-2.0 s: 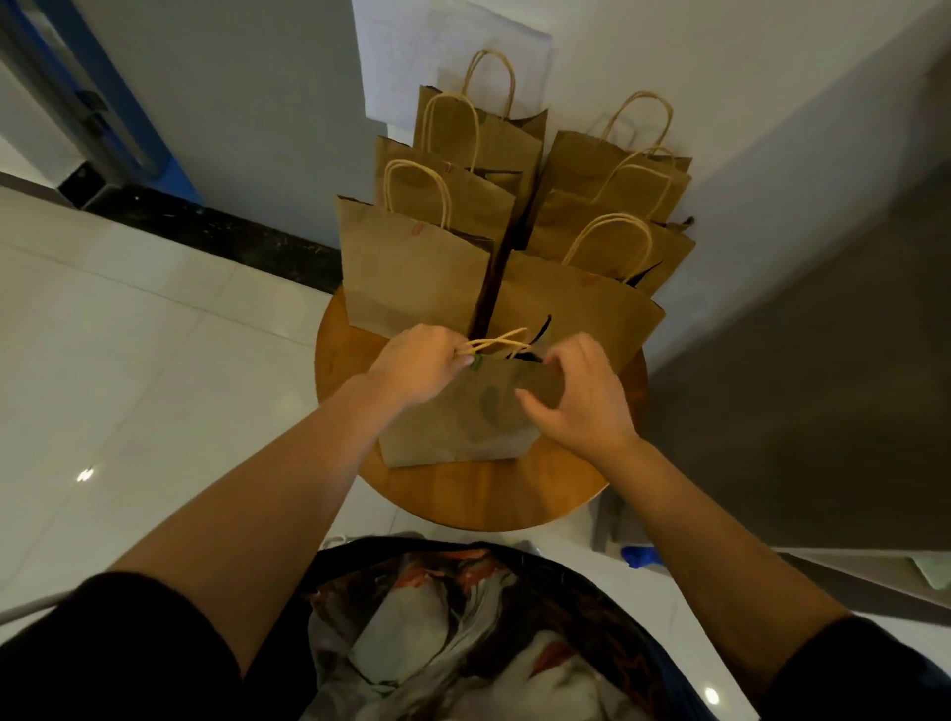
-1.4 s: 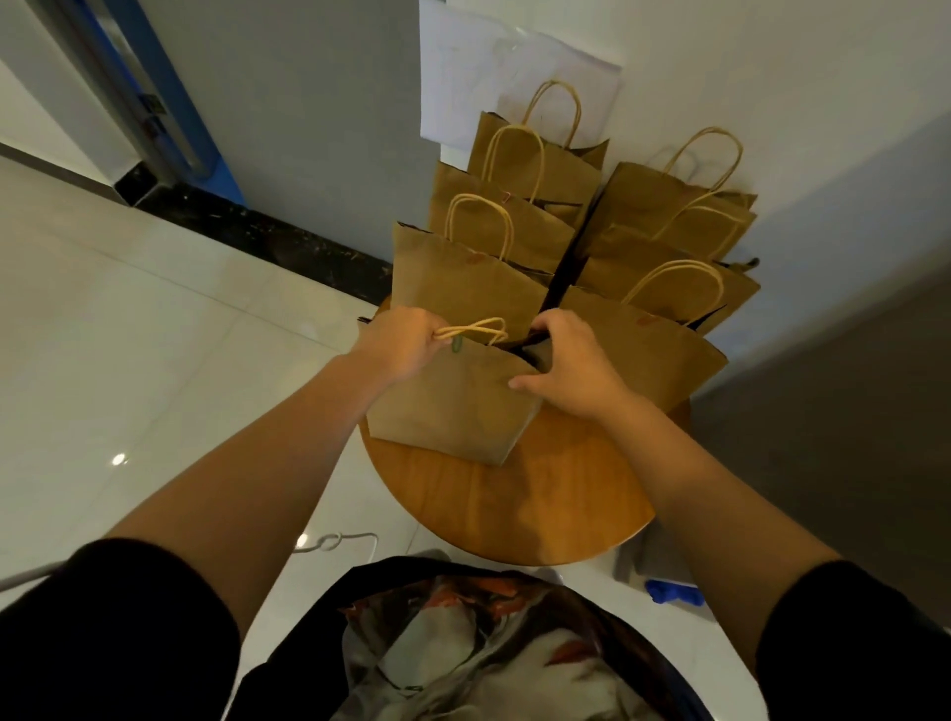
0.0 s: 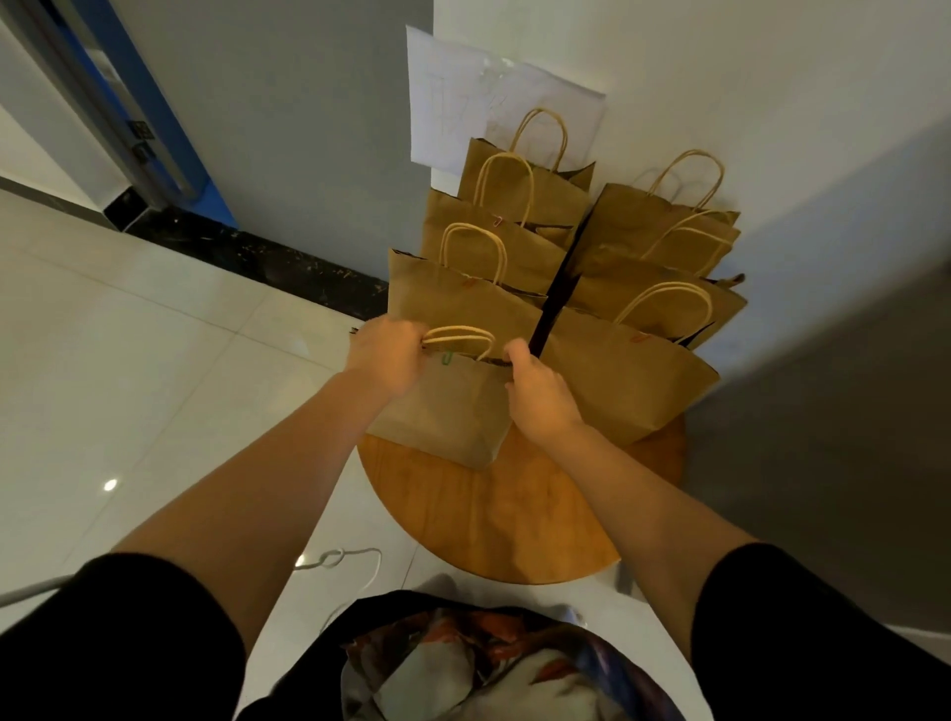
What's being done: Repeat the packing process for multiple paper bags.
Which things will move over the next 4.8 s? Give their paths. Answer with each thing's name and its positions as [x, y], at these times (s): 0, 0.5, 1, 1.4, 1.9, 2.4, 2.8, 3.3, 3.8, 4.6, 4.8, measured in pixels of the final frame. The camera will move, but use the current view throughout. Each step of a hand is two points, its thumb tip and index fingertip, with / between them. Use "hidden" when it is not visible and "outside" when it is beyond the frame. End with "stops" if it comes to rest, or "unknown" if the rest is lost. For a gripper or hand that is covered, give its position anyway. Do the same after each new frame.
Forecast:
brown paper bag with green clip: [438, 401] [422, 374] stops
left hand: [423, 341]/[418, 348] [575, 416]/[570, 423] outside outside outside outside outside outside outside outside outside
right hand: [514, 383]/[501, 361] [606, 435]/[600, 439] outside outside outside outside unknown

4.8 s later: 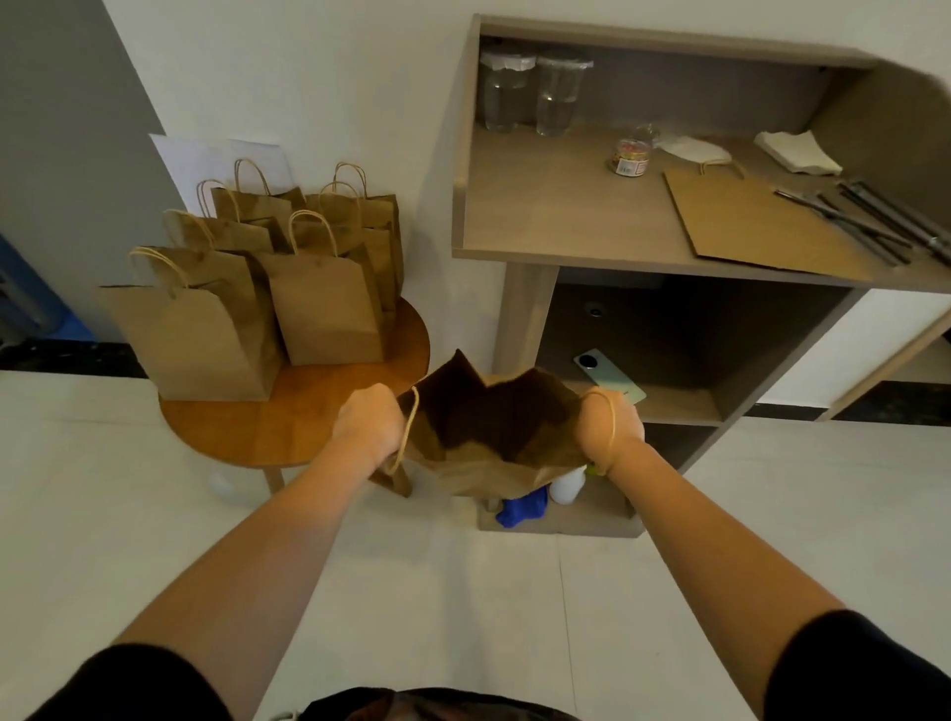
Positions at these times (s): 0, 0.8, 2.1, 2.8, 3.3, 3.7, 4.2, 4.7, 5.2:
brown paper bag: [493, 431] [428, 450] [322, 364] [306, 360] stops
clear lidded plastic cup: [560, 95] [560, 95] [560, 95] [560, 95] [560, 95] [560, 95] [559, 92] [560, 101] [572, 144]
left hand: [385, 408]/[393, 424] [399, 392]/[383, 375] [273, 288]/[264, 298] [483, 238]/[475, 254] [549, 174]/[542, 172] [557, 145]/[543, 151] [543, 133]/[533, 138] [578, 135]/[532, 115] [598, 166]/[558, 125]
right hand: [588, 422]/[583, 416] [450, 386]/[449, 393] [316, 278]/[324, 287] [488, 264]/[501, 280] [577, 182]/[581, 195] [577, 107]/[593, 96] [550, 86]/[572, 61] [552, 96]/[569, 70] [564, 139]/[585, 104]

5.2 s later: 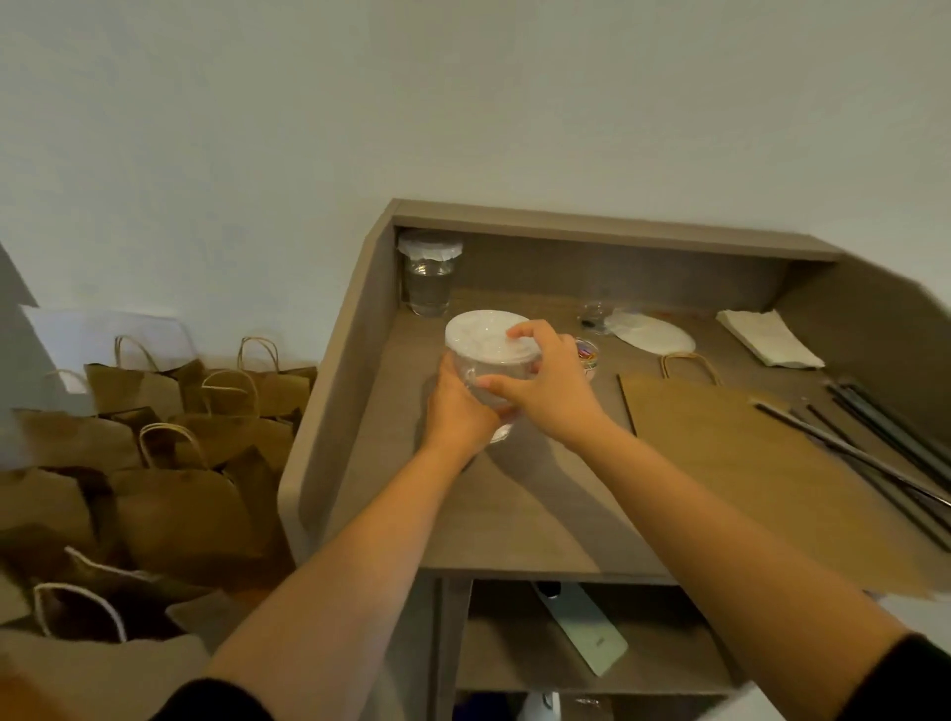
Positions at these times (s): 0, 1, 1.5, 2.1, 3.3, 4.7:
brown paper bag: [119, 654] [119, 654] [119, 654] [141, 668] [138, 637] [126, 641]
clear lidded plastic cup: [492, 372] [366, 554] [81, 626] [121, 532] [152, 617] [161, 642]
left hand: [527, 402]/[477, 339] [416, 641]/[377, 471] [1, 718]/[35, 673] [78, 563]/[94, 564] [72, 683]/[124, 548] [72, 671]/[100, 546]
right hand: [474, 379]/[503, 332] [317, 607]/[335, 439] outside/[103, 505] [66, 577]/[131, 471] [114, 672]/[157, 570] [159, 653]/[186, 627]

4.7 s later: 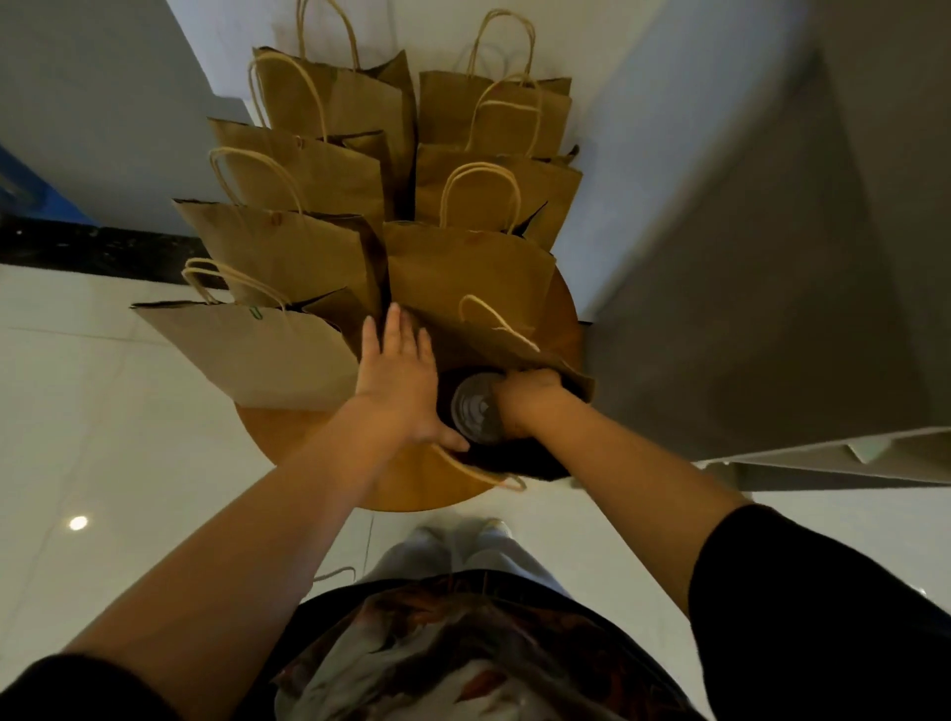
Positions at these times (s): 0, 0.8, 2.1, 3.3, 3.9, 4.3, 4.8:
brown paper bag: [490, 416] [525, 481] hidden hidden hidden hidden hidden
left hand: [465, 442]/[422, 318] [698, 407]/[675, 423] outside outside outside outside outside
right hand: [500, 422]/[500, 396] [698, 427]/[675, 423] outside outside outside outside outside

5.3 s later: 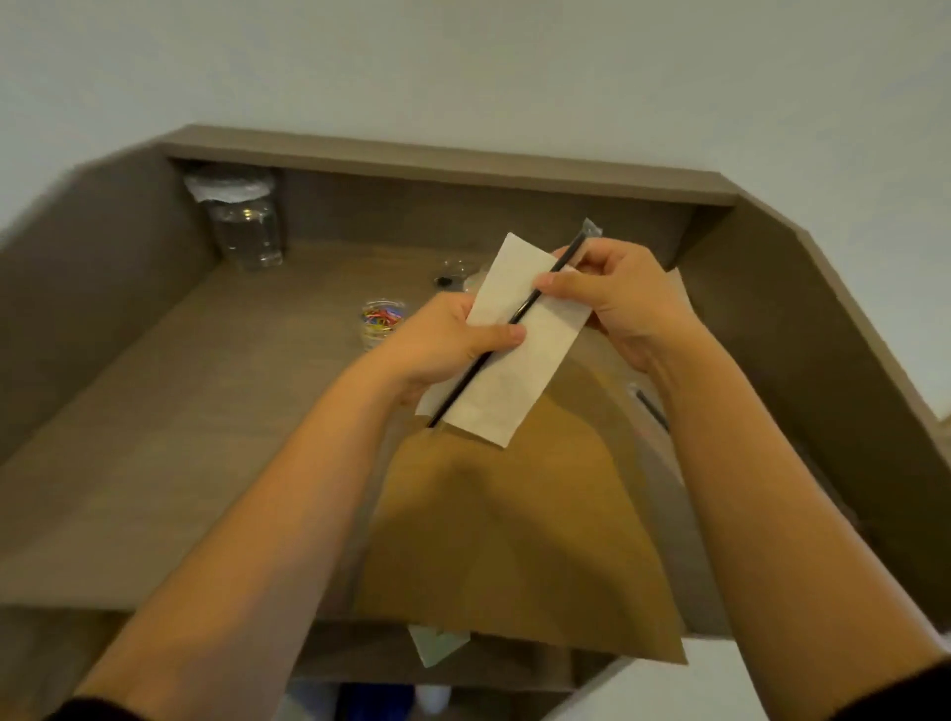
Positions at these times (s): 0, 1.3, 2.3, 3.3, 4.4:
brown paper bag: hidden outside [40, 616] [29, 633] hidden
white paper napkin: [508, 342] outside outside hidden hidden
wrapped black straw: [513, 323] outside outside hidden hidden
left hand: [525, 330]/[533, 322] outside outside outside [295, 268]/[311, 276]
right hand: [533, 281]/[538, 268] outside outside outside [358, 299]/[361, 317]

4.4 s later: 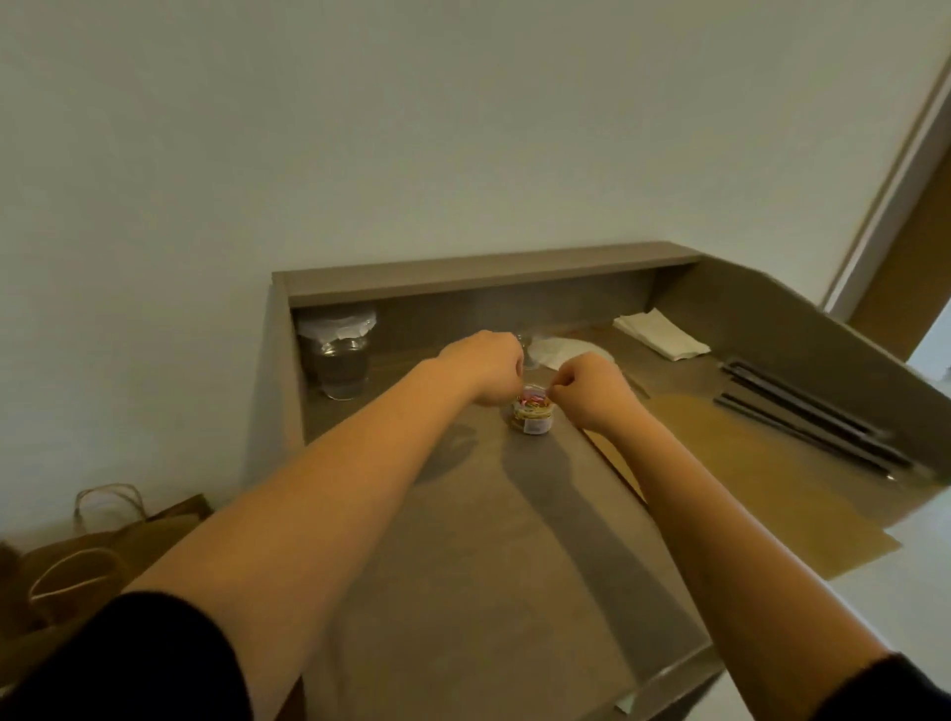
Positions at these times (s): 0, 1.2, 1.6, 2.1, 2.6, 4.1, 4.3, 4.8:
small paper clip: hidden [527, 371] [390, 556] hidden hidden hidden hidden outside
left hand: [512, 379]/[512, 383] [519, 371]/[523, 381] [376, 552]/[391, 546] outside outside outside outside outside
right hand: [550, 391]/[553, 404] [530, 366]/[529, 374] [388, 541]/[385, 567] outside outside outside outside outside

